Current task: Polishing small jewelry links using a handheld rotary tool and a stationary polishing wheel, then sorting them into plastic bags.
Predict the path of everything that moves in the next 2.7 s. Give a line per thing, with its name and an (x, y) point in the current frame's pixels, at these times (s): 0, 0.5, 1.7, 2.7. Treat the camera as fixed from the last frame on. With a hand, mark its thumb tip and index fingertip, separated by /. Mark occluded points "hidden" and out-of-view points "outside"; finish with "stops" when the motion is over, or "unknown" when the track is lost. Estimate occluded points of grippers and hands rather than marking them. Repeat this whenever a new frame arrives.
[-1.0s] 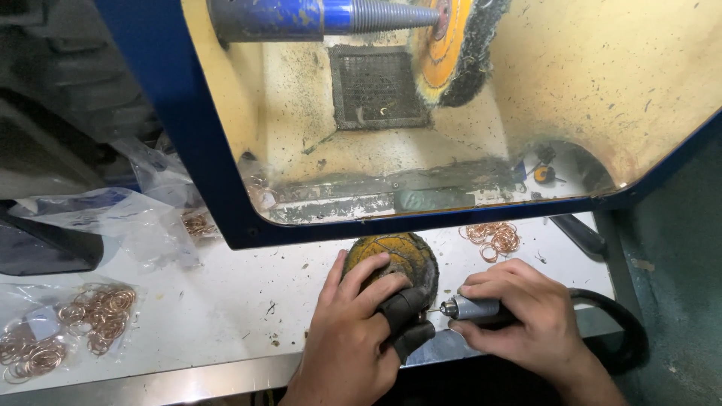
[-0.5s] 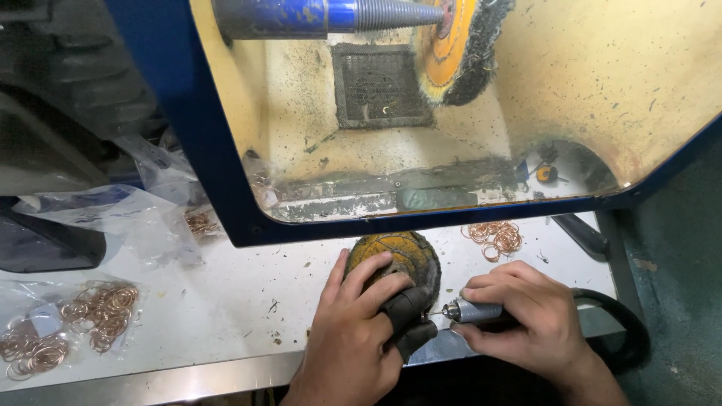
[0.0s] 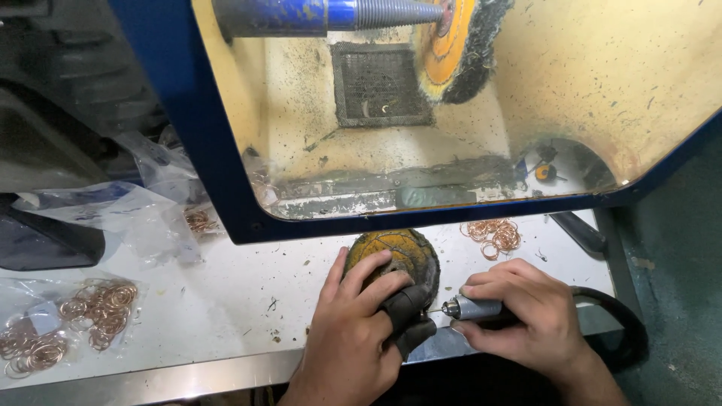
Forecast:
handheld rotary tool: (476, 308) (474, 307) (588, 264) (538, 271)
small copper ring: (425, 315) (426, 313) (508, 270) hidden
left hand: (429, 326)/(423, 298) (427, 326)/(421, 302) (340, 318)/(325, 285) (267, 306)/(245, 273)
right hand: (450, 320)/(469, 293) (450, 319)/(468, 292) (548, 267)/(589, 244) (501, 282)/(515, 261)

